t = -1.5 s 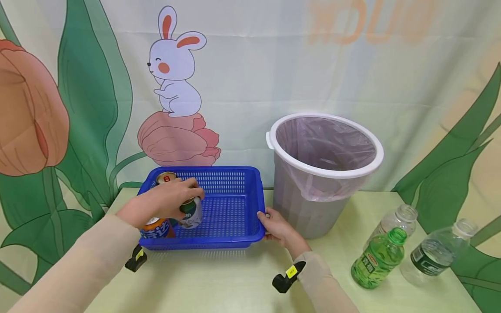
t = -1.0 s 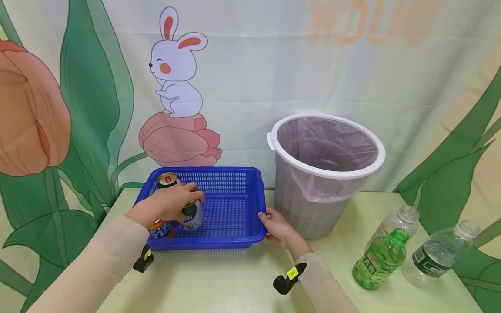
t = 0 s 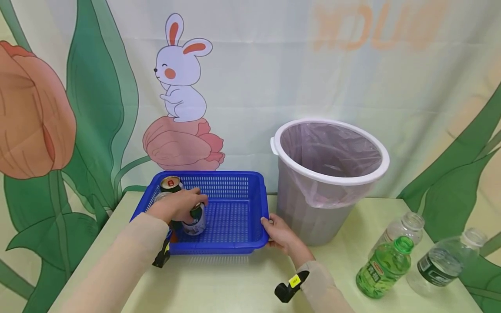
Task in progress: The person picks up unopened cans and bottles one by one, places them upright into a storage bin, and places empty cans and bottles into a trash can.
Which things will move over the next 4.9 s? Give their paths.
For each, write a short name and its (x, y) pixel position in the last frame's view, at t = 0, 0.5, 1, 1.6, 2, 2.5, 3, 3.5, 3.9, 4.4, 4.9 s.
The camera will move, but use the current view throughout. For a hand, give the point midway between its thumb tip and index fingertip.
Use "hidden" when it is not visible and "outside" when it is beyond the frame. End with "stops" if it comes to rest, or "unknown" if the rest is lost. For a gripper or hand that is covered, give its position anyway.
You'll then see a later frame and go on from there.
dark green and silver can with gold top: (194, 219) (196, 219) (196, 218) (196, 213) (197, 209) (197, 206) (197, 204) (197, 201) stops
left hand: (200, 209) (202, 208) (201, 208) (202, 200) (203, 196) (204, 194) (204, 191) (203, 186) stops

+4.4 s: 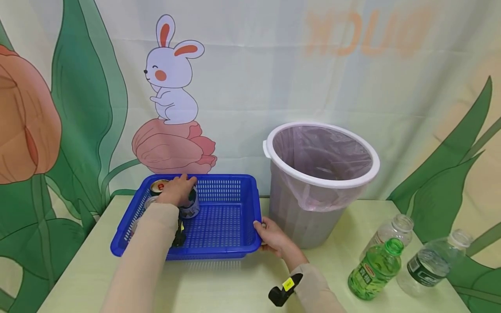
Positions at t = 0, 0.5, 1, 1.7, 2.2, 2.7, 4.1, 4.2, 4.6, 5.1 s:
left hand: (194, 188) (195, 189) (196, 188) (199, 190) (202, 199) (210, 208) (217, 210) (220, 208) (229, 194) (233, 176)
right hand: (247, 216) (247, 216) (247, 216) (247, 216) (246, 217) (249, 218) (265, 232) (267, 232) (279, 227) (293, 225)

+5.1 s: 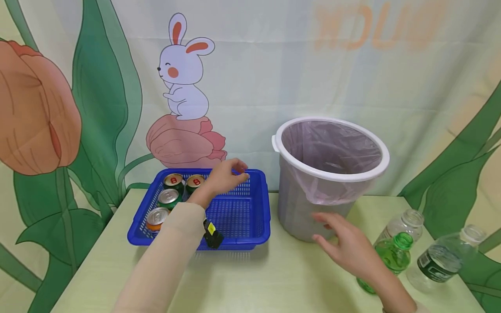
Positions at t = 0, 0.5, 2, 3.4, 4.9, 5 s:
left hand: (243, 171) (253, 148) (271, 141) stops
right hand: (301, 218) (317, 216) (394, 221) (392, 237) (368, 252) (365, 252)

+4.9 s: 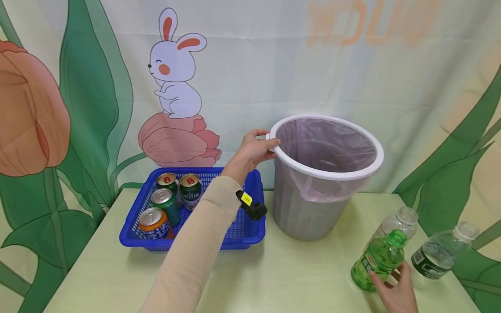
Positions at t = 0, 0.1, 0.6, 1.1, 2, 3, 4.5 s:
green plastic bottle: (378, 261) (378, 261) (378, 261) (377, 260) (370, 256) (379, 238) (396, 195)
right hand: (362, 248) (359, 249) (357, 251) (357, 252) (348, 245) (356, 233) (372, 197)

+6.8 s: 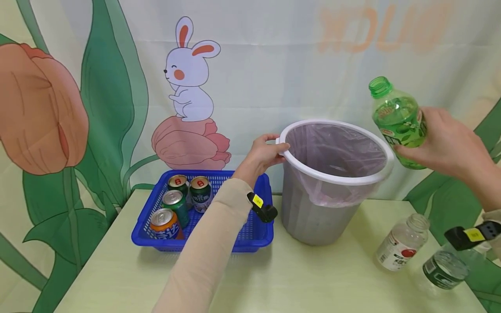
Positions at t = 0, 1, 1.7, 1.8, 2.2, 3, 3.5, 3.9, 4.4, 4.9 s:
green plastic bottle: (400, 123) (364, 117) (338, 124) (335, 124) (327, 123) (321, 127) (320, 132) (320, 140) hidden hidden
right hand: (377, 142) (348, 131) (327, 134) (325, 133) (318, 134) (311, 136) (310, 141) (308, 146) (306, 147) (313, 147)

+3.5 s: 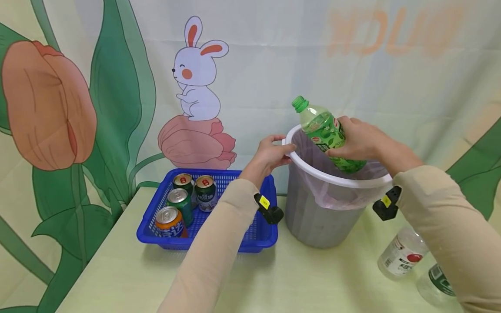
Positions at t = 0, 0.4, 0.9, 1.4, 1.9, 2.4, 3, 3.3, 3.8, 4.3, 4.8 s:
right hand: (317, 142) (315, 147) (313, 148) (320, 149) (330, 151) (334, 160) (340, 171) (347, 178) (351, 188) (365, 194) (377, 215)

